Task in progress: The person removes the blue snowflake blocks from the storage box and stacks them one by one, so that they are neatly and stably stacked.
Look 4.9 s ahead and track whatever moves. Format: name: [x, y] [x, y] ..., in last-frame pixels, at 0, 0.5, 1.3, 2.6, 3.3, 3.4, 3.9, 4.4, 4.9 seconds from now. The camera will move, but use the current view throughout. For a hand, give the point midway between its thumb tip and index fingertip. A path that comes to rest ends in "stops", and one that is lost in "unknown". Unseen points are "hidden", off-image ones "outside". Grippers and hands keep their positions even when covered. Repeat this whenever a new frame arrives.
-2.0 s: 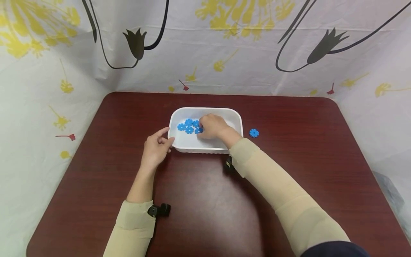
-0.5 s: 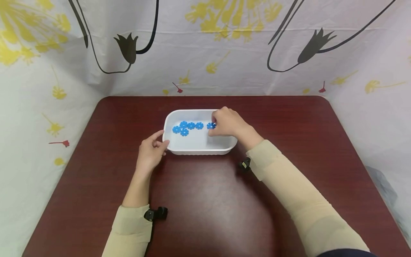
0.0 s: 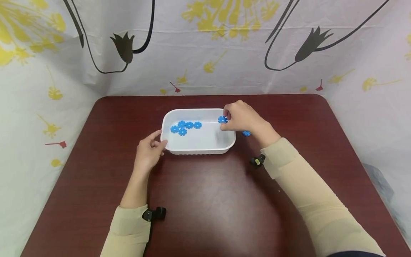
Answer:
blue snowflake block: [222, 120] [234, 118] [246, 124] [246, 130] stops
right hand: [227, 122] [239, 120] [251, 126] [252, 130] [238, 113] [235, 113] [220, 114] [208, 121] [202, 124]

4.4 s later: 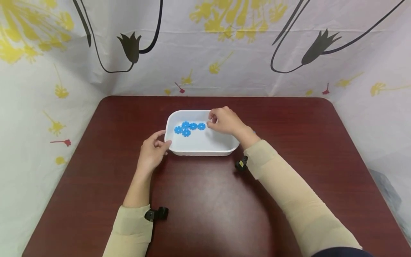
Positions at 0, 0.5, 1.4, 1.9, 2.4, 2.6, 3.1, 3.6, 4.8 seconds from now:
blue snowflake block: [201, 126] [201, 126] [202, 128] [201, 130] [202, 131] [202, 135] [202, 134] [202, 136] [208, 132]
right hand: [212, 122] [206, 125] [206, 130] [206, 132] [207, 134] [209, 134] [208, 137] [207, 137] [213, 135]

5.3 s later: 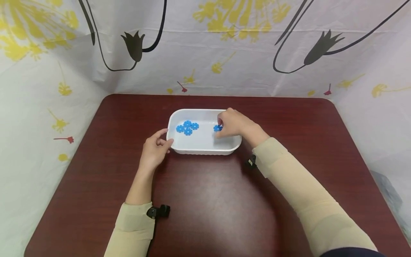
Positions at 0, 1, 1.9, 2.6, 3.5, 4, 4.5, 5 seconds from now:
blue snowflake block: [218, 128] [237, 119] [252, 123] [253, 131] stops
right hand: [223, 131] [242, 122] [257, 125] [259, 133] [259, 131] [253, 115] [236, 113] [216, 118]

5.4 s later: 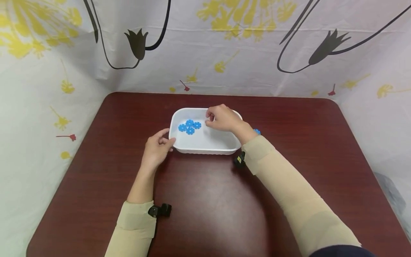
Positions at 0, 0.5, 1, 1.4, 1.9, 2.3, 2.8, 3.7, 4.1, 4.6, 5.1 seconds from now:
blue snowflake block: [197, 126] [197, 126] [197, 126] [200, 129] [200, 131] [201, 132] [207, 129] [221, 124] [227, 122] [237, 119] [252, 116]
right hand: [210, 120] [204, 124] [202, 128] [202, 131] [204, 133] [206, 134] [212, 131] [225, 126] [231, 125] [242, 121] [257, 119]

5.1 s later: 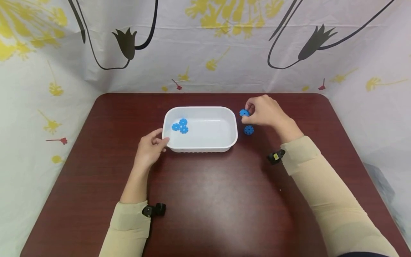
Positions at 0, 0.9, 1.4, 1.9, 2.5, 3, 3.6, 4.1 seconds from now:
blue snowflake block: [244, 113] [250, 125] [249, 128] stops
right hand: [249, 115] [255, 127] [255, 129] [254, 129] [248, 112] [225, 110] [200, 120] [192, 126]

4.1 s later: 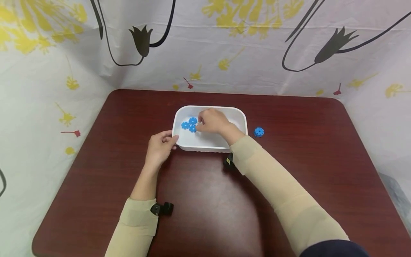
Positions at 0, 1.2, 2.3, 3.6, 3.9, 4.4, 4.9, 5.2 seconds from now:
blue snowflake block: [193, 128] [196, 129] [221, 121] [251, 117] [257, 119] [260, 126] [260, 129] [260, 130]
right hand: [203, 125] [202, 131] [226, 123] [256, 119] [263, 121] [265, 127] [265, 130] [265, 131]

